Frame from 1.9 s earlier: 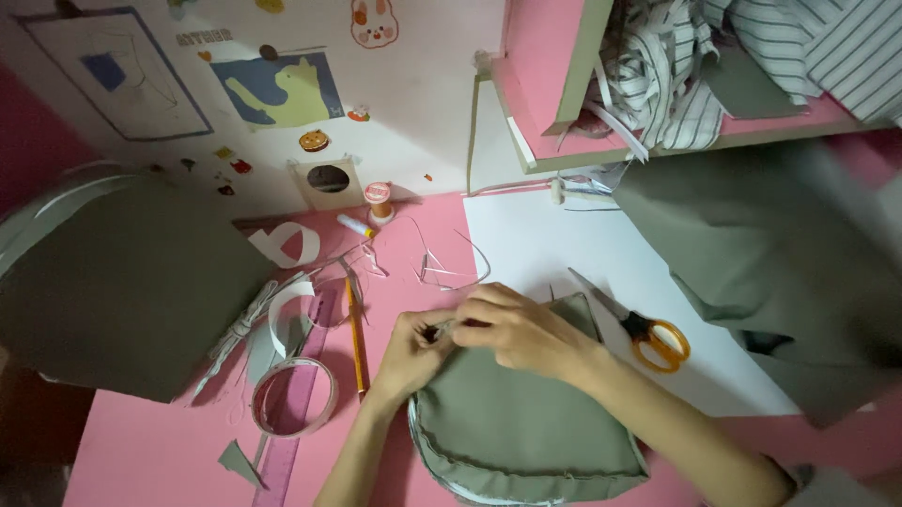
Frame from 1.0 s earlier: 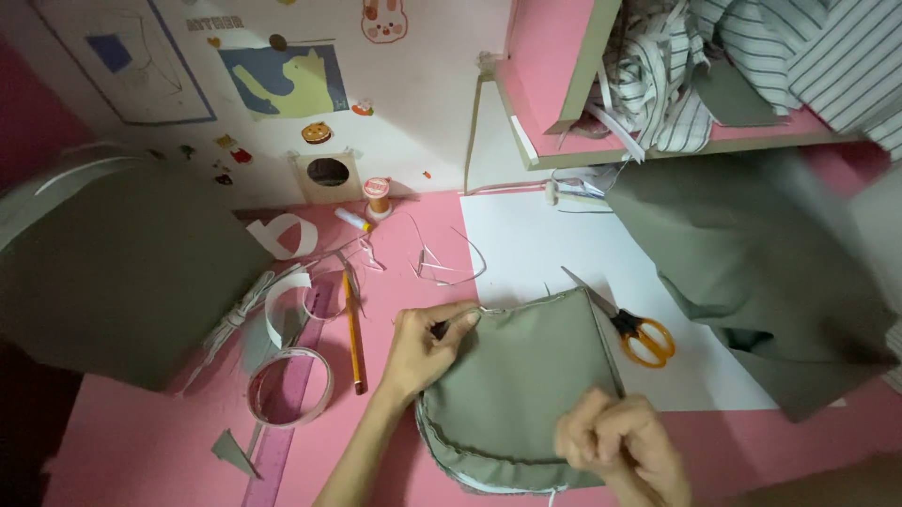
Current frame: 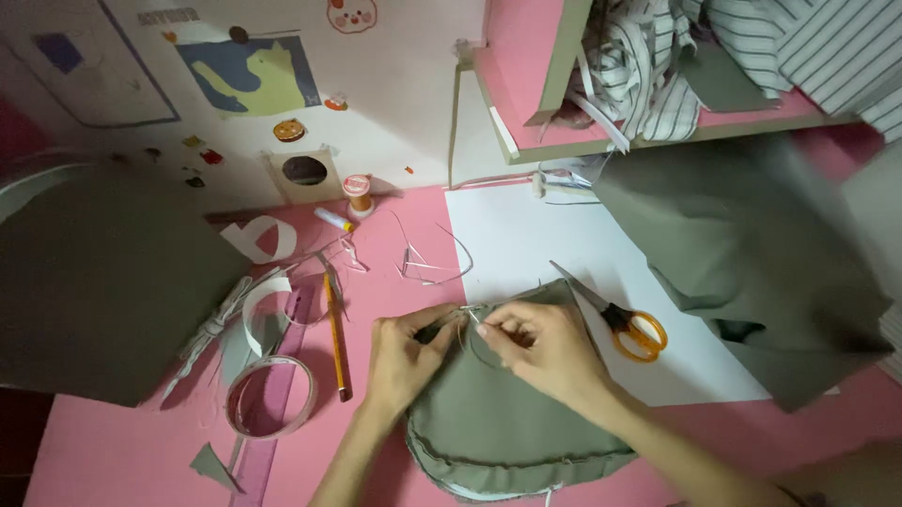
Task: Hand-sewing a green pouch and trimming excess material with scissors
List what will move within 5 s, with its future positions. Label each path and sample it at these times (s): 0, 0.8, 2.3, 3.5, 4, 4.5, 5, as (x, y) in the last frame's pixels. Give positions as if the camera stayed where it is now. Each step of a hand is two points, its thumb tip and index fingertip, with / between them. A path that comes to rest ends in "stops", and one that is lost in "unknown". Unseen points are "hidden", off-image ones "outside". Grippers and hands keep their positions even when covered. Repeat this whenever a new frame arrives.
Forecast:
sewing needle with thread: (475, 317) (470, 316) (486, 305) (478, 298) (475, 307) (473, 309) (473, 317)
right hand: (485, 334)/(486, 337) (480, 337)/(475, 339) (499, 316)/(493, 319) (502, 278)/(485, 298) (489, 281)/(482, 306) (486, 291)/(474, 305) (486, 295)/(482, 315)

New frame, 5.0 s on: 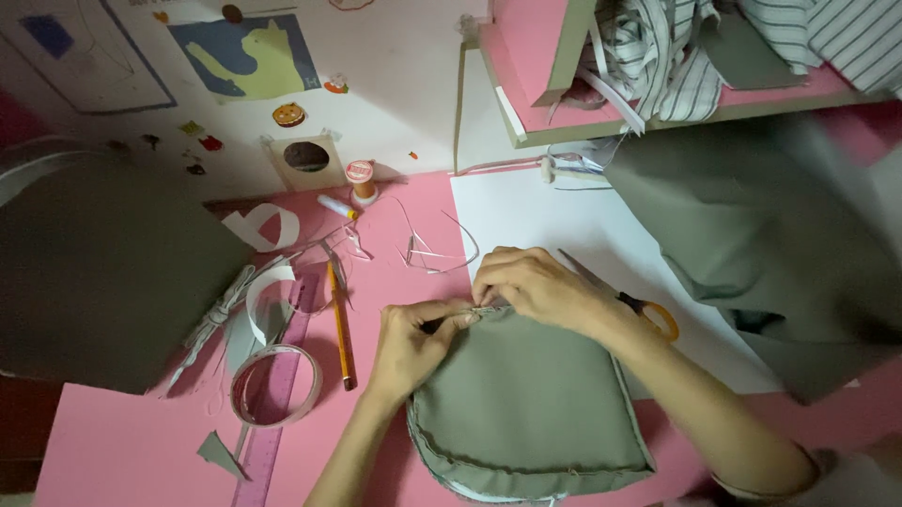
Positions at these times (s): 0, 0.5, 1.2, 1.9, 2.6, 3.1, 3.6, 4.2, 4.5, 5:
green zippered fabric pouch: (524, 399) (525, 397) (524, 401) (523, 402) (524, 400) (523, 403) (532, 405) (526, 398) (531, 398) (539, 417)
sewing needle with thread: (478, 307) (480, 306) (484, 305) (481, 304) (486, 311) (490, 319) (545, 255) (563, 254) (570, 253) (473, 299)
left hand: (476, 314)/(478, 307) (461, 316)/(471, 312) (479, 315)/(480, 306) (477, 317)/(480, 303) (477, 318)/(480, 305) (477, 319)/(480, 311) (485, 323)/(488, 305) (474, 318)/(484, 310) (485, 326)/(484, 304) (486, 334)/(498, 346)
right hand: (491, 285)/(486, 304) (471, 304)/(468, 319) (502, 302)/(508, 310) (495, 295)/(486, 302) (492, 314)/(493, 321) (510, 299)/(508, 325) (560, 255)/(549, 254) (591, 256)/(583, 250) (579, 241)/(579, 230) (469, 287)/(475, 280)

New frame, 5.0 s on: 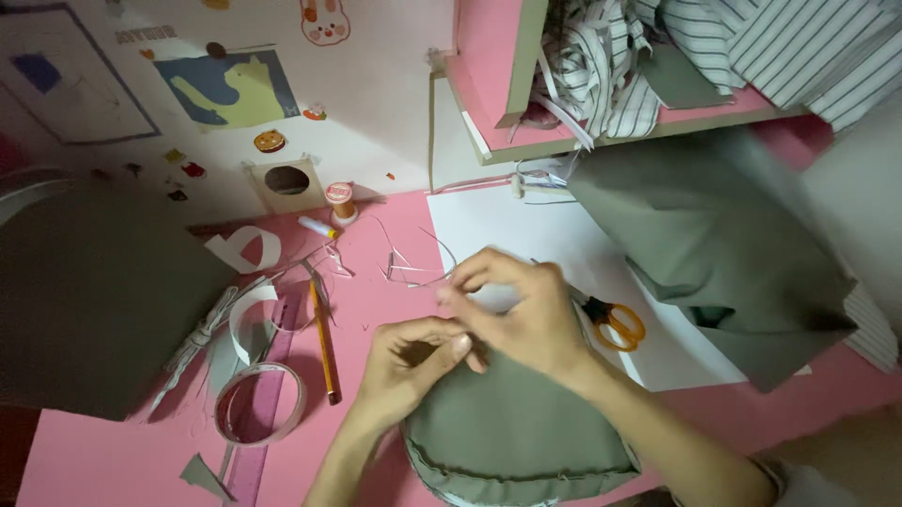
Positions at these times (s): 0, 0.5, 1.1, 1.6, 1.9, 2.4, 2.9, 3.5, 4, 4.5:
orange-handled scissors: (596, 310) (603, 315) (608, 319) (651, 376) (525, 383) (489, 340) (610, 304) (606, 307) (620, 321) (620, 321)
sewing needle with thread: (448, 303) (400, 268) (342, 227) (320, 214) (330, 227) (338, 228) (322, 275) hidden hidden hidden
left hand: (463, 336)/(475, 348) (390, 303)/(390, 318) (341, 234)/(357, 239) (343, 233)/(357, 239) (346, 237)/(368, 248) (355, 246)/(376, 268) (309, 290)/(330, 301) (359, 370)/(361, 351) (348, 246)/(347, 249) (336, 398)/(344, 433)
right hand: (444, 291)/(449, 285) (532, 283)/(520, 265) (630, 353)/(632, 343) (662, 359)/(595, 403) (571, 341)/(506, 435) (526, 315)/(464, 376) (608, 308)/(577, 343) (619, 324)/(637, 333) unknown

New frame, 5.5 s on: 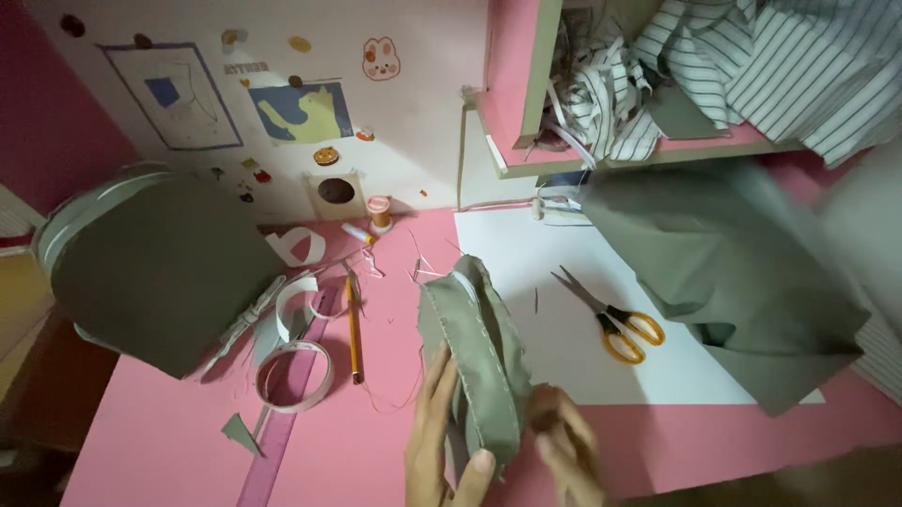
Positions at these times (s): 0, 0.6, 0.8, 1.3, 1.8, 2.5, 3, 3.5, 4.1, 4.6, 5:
green zippered fabric pouch: (475, 363) (474, 357) (482, 360) (467, 350) (483, 345) (507, 316) (531, 308) (511, 300) (514, 279) (500, 269) (499, 274)
left hand: (486, 450)/(456, 355) (456, 340)/(443, 386) (463, 342)/(454, 383) (485, 441)/(456, 458) (514, 485)/(436, 370) (434, 336)/(398, 282) (449, 290)/(450, 276) (445, 325)/(449, 324) (426, 250)/(438, 264) (421, 245)/(425, 212) (468, 276)/(464, 237)
right hand: (538, 432)/(535, 419) (504, 335)/(551, 366) (513, 335)/(564, 365) (509, 394)/(495, 386) (529, 366)/(516, 340) (579, 315)/(577, 325) (634, 273)/(587, 260) (601, 243)/(559, 247) (580, 231)/(573, 191) (563, 259)/(570, 212) (555, 285)/(533, 229)

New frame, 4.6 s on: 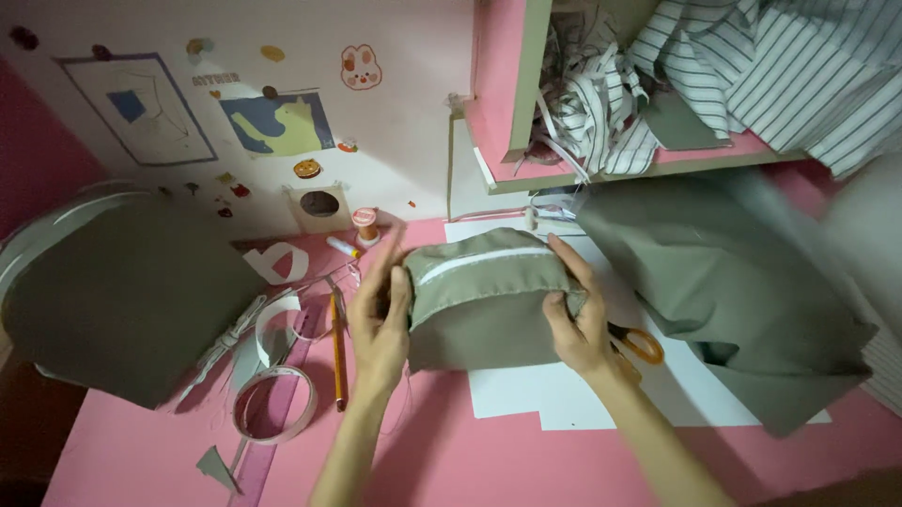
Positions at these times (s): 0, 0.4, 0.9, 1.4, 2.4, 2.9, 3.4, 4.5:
green zippered fabric pouch: (488, 301) (486, 311) (478, 306) (483, 279) (473, 275) (466, 277) (462, 285) (469, 267)
left hand: (403, 275)/(408, 239) (453, 311)/(447, 270) (439, 296)/(436, 270) (457, 265)/(455, 229) (448, 279)/(456, 237) (423, 265)/(426, 247) (389, 254)/(431, 266) (454, 278)/(484, 247)
right hand: (556, 287)/(562, 236) (547, 319)/(523, 256) (536, 303)/(510, 264) (499, 272)/(486, 196) (499, 279)/(492, 239) (500, 247)/(472, 220) (498, 270)/(471, 256) (495, 235)/(488, 234)

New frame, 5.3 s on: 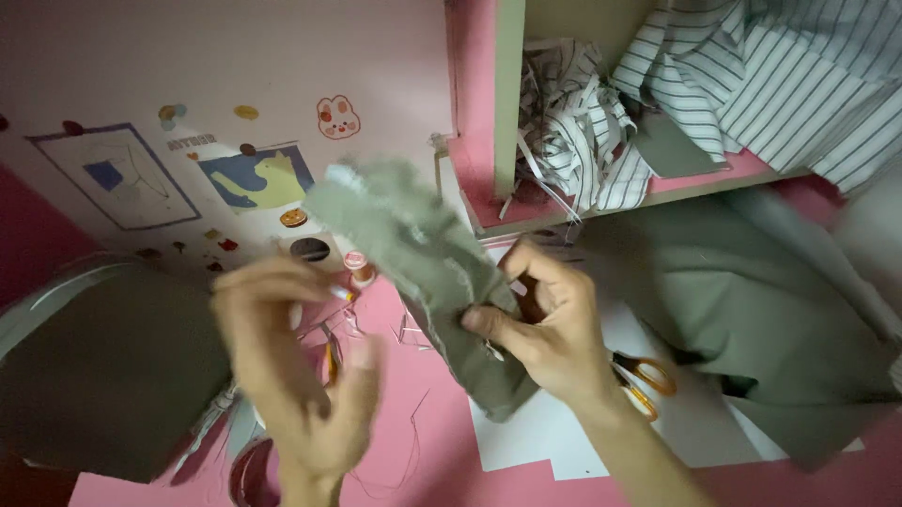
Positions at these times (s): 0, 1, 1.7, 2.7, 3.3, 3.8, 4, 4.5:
green zippered fabric pouch: (430, 282) (419, 253) (450, 294) (461, 249) (460, 286) (444, 264) (434, 261) (439, 241)
left hand: (384, 328)/(322, 306) (421, 293)/(392, 271) (436, 299)/(422, 312) (472, 323)/(455, 324) (466, 314)/(437, 338) (440, 305)/(421, 340) (447, 327)/(428, 353) (447, 296)/(433, 314)
right hand: (462, 311)/(509, 306) (450, 332)/(453, 325) (486, 283)/(504, 313) (495, 279)/(523, 307) (522, 313)/(524, 320) (486, 311)/(520, 328) (495, 314)/(535, 331) (481, 315)/(516, 327)

